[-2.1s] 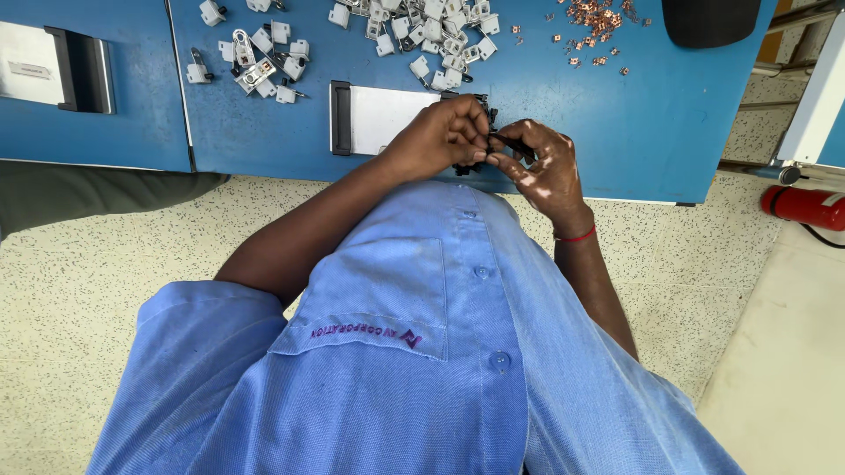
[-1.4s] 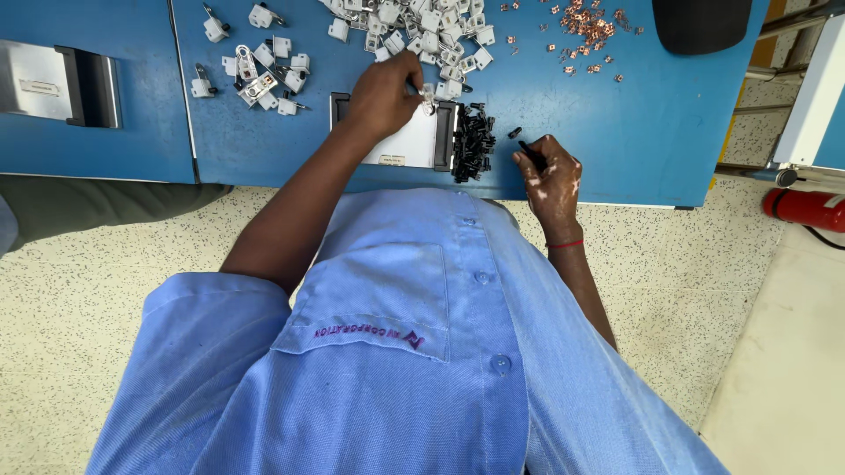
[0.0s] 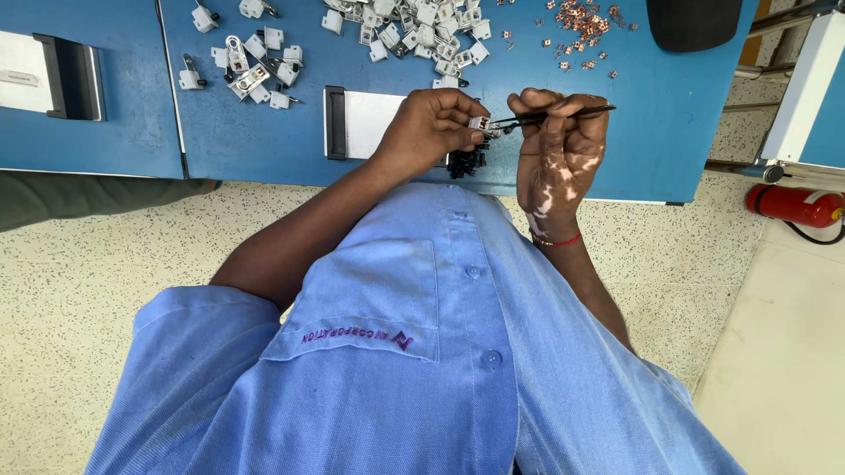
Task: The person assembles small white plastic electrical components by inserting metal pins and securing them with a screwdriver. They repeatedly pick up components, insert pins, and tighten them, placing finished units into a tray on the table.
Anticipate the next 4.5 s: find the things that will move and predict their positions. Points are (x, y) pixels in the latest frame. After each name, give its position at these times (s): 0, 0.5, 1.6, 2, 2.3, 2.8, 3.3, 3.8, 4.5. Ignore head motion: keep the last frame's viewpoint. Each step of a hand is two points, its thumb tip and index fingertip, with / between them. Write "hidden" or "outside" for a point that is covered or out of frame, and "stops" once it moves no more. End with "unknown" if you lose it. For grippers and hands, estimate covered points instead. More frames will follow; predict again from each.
black tweezers: (549, 116) (547, 118) (551, 128) (545, 135) (547, 132) (556, 134) (549, 135) (558, 49) (599, 106)
white plastic switch housing: (481, 125) (482, 127) (484, 127) (486, 125) (486, 125) (486, 125) (487, 123) (295, 43) (265, 46)
left hand: (476, 136)/(484, 116) (478, 137)/(485, 118) (480, 134)/(489, 116) (481, 135)/(491, 117) (481, 134)/(491, 115) (480, 134)/(489, 117) (484, 134)/(493, 117) (290, 46)/(294, 31) (513, 141)/(513, 137)
right hand: (552, 120)/(558, 111) (551, 120)/(556, 114) (542, 127)/(547, 123) (540, 135)/(545, 131) (545, 135)/(551, 128) (553, 135)/(560, 130) (536, 136)/(539, 132) (558, 59)/(559, 46) (564, 109)/(576, 108)

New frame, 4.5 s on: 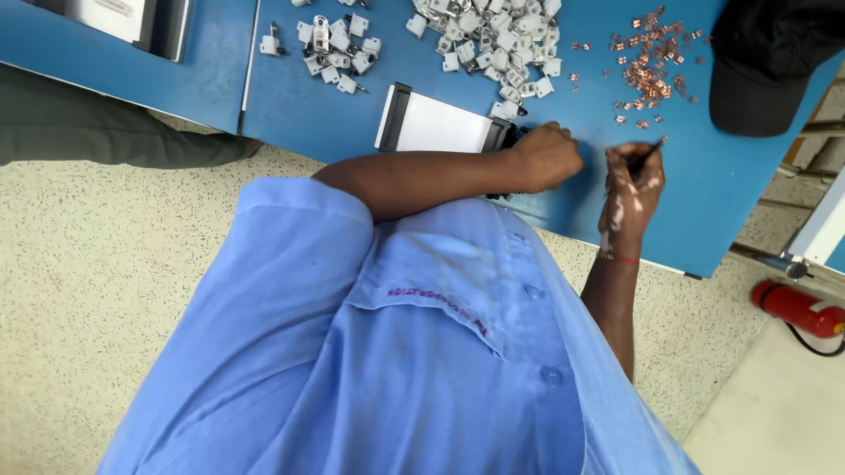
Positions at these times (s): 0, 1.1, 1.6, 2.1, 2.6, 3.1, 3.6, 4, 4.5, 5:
black tweezers: (646, 156) (575, 159) (582, 163) (561, 194) (568, 165) (559, 156) (605, 135) (567, 149) (583, 75) (606, 156)
white plastic switch housing: hidden hidden hidden (523, 75) (509, 139) (514, 144) (516, 145) (501, 153) hidden hidden
small black plastic pin: hidden (540, 144) (542, 158) (528, 211) (542, 149) hidden hidden hidden hidden hidden
left hand: (553, 174)/(554, 170) (531, 148)/(535, 141) (530, 157)/(535, 154) (514, 84)/(524, 70) (514, 152)/(519, 135) (521, 159)/(527, 140) (524, 160)/(528, 141) (508, 161)/(514, 144) (387, 64)/(382, 37) (527, 135)/(531, 131)
right hand: (611, 153)/(623, 153) (540, 150)/(558, 134) (544, 162)/(556, 149) (528, 207)/(529, 204) (543, 153)/(561, 125) (534, 150)/(546, 129) (595, 139)/(600, 130) (561, 150)/(555, 148) (564, 91)/(580, 87) (591, 151)/(592, 161)

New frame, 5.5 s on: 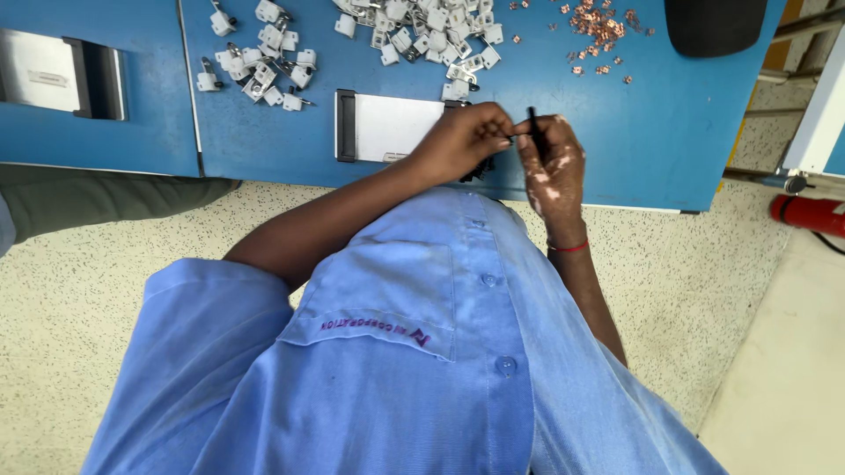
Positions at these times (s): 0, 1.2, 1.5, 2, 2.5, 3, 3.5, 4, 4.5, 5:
black tweezers: (537, 135) (557, 146) (539, 156) (540, 142) (507, 138) (539, 125) (534, 139) (550, 52) (540, 75) (536, 109)
white plastic switch housing: hidden hidden hidden (436, 73) (475, 138) (483, 133) (485, 135) hidden hidden hidden
small black plastic pin: (511, 136) (530, 143) (526, 143) (519, 142) (490, 138) hidden hidden hidden hidden hidden
left hand: (507, 145)/(506, 135) (490, 136)/(487, 126) (463, 103)/(471, 77) (439, 77)/(437, 62) (479, 154)/(490, 129) (480, 146)/(492, 123) (484, 149)/(491, 128) (296, 48)/(301, 31) (474, 106)/(478, 94) (488, 102)/(492, 101)
right hand: (518, 134)/(521, 136) (531, 147)/(539, 141) (525, 158)/(533, 156) (519, 146)/(528, 140) (493, 138)/(500, 130) (536, 124)/(532, 111) (525, 138)/(526, 134) (536, 55)/(541, 49) (526, 73)/(531, 75) (518, 116)/(525, 119)

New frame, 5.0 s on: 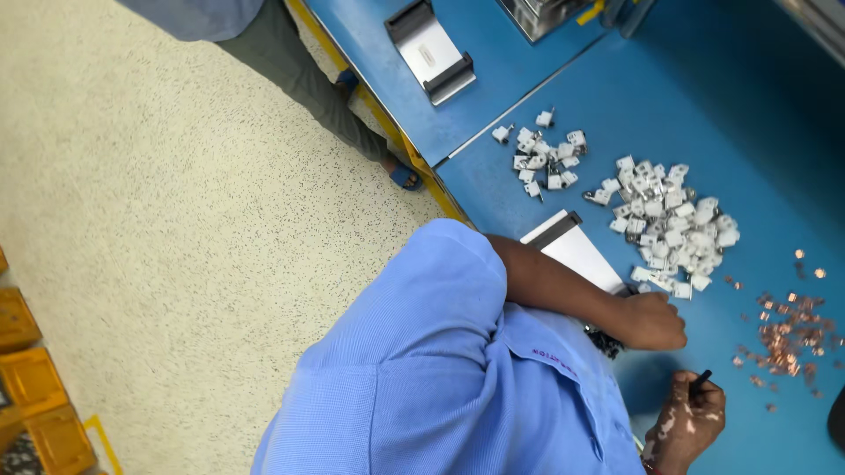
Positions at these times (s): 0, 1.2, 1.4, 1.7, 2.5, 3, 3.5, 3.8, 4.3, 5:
black tweezers: (698, 384) (659, 418) (646, 408) (653, 411) (700, 375) (705, 382) (768, 423) (789, 436) (794, 424) (715, 418)
white plastic switch housing: hidden hidden hidden hidden (676, 357) (677, 355) (678, 354) (688, 353) (697, 357) (615, 211)
left hand: (654, 341)/(655, 342) (649, 341)/(663, 325) (643, 328)/(654, 326) (639, 333)/(656, 327) (662, 373)/(670, 356) (675, 369)/(678, 363) (670, 355)/(684, 353) (677, 357)/(691, 352) (686, 364)/(702, 359) (608, 220)/(623, 209)
right hand: (680, 374)/(684, 381) (648, 402)/(656, 408) (635, 398)/(644, 403) (643, 401)/(651, 404) (683, 359)/(694, 356) (681, 364)/(703, 359) (764, 421)/(761, 409) (792, 444)/(797, 438) (792, 427)/(796, 423) (719, 407)/(714, 403)

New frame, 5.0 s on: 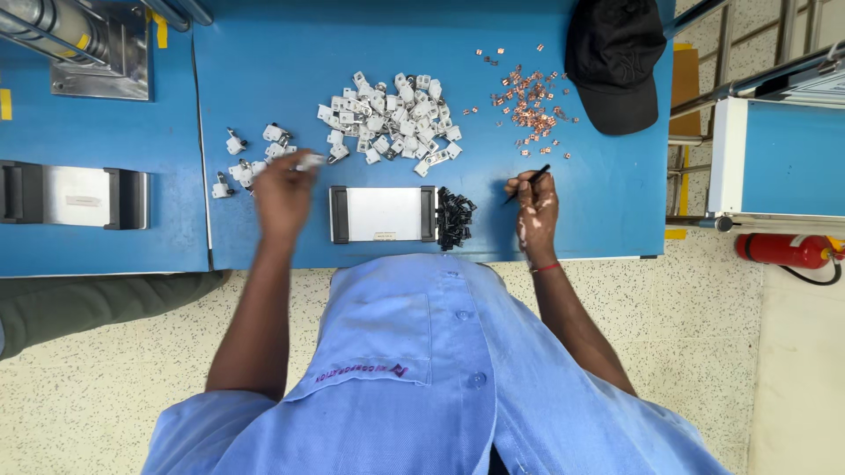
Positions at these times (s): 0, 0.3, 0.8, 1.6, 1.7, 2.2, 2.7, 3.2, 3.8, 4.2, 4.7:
black tweezers: (528, 183) (501, 129) (508, 168) (499, 190) (504, 187) (500, 194) (480, 204) (468, 212) (467, 221) (470, 222) (494, 201)
white plastic switch housing: (422, 168) (422, 168) (422, 168) (422, 168) (422, 168) (422, 168) (422, 168) (422, 168) (422, 168) (422, 168) (410, 183)
small black plastic pin: hidden hidden hidden (440, 202) (437, 202) (433, 209) (439, 213) (440, 210) (445, 218) stops
small copper contact: hidden hidden hidden hidden hidden hidden (458, 203) (444, 208) (447, 217) hidden hidden
left hand: (316, 170)/(313, 152) (340, 172)/(333, 154) (447, 203)/(457, 200) (435, 205)/(436, 194) (434, 205)/(433, 196) (427, 211)/(425, 202) (432, 214)/(426, 205) (435, 214)/(424, 206) (438, 221)/(426, 213) (438, 219)/(428, 212) (405, 190)/(419, 180)
right hand: (520, 176)/(518, 175) (502, 133)/(502, 128) (504, 167)/(506, 167) (482, 192)/(484, 185) (486, 190)/(487, 183) (491, 198)/(495, 192) (461, 207)/(468, 205) (440, 213)/(445, 199) (446, 223)/(446, 213) (447, 223)/(449, 212) (480, 200)/(486, 200)

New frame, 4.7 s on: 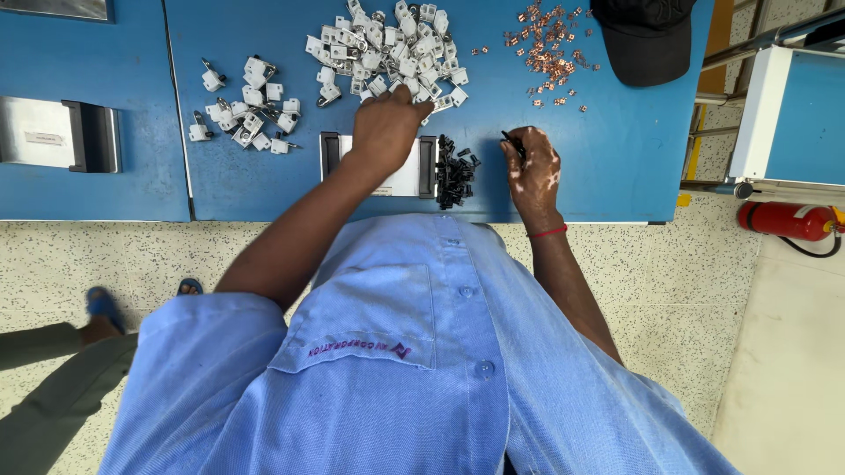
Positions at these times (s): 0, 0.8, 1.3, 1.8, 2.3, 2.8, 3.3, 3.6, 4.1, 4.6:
black tweezers: (515, 145) (488, 152) (489, 140) (510, 141) (532, 135) (549, 90) (522, 154) stops
white plastic switch housing: (425, 116) (434, 141) (455, 157) (456, 158) (401, 135) hidden hidden hidden hidden hidden
left hand: (415, 126)/(432, 116) (437, 154)/(442, 133) (455, 168)/(463, 149) (456, 169)/(466, 151) (396, 146)/(406, 129) (335, 102)/(336, 75) (461, 153)/(471, 155) (466, 158)/(473, 160) (470, 160)/(478, 155) (485, 157)/(493, 149)
right hand: (500, 143)/(506, 143) (469, 157)/(473, 147) (471, 148)/(470, 128) (505, 142)/(512, 135) (529, 129)/(520, 128) (541, 102)/(548, 97) (520, 153)/(517, 150) (512, 161)/(520, 151) (505, 163)/(509, 156) (508, 164)/(505, 153)

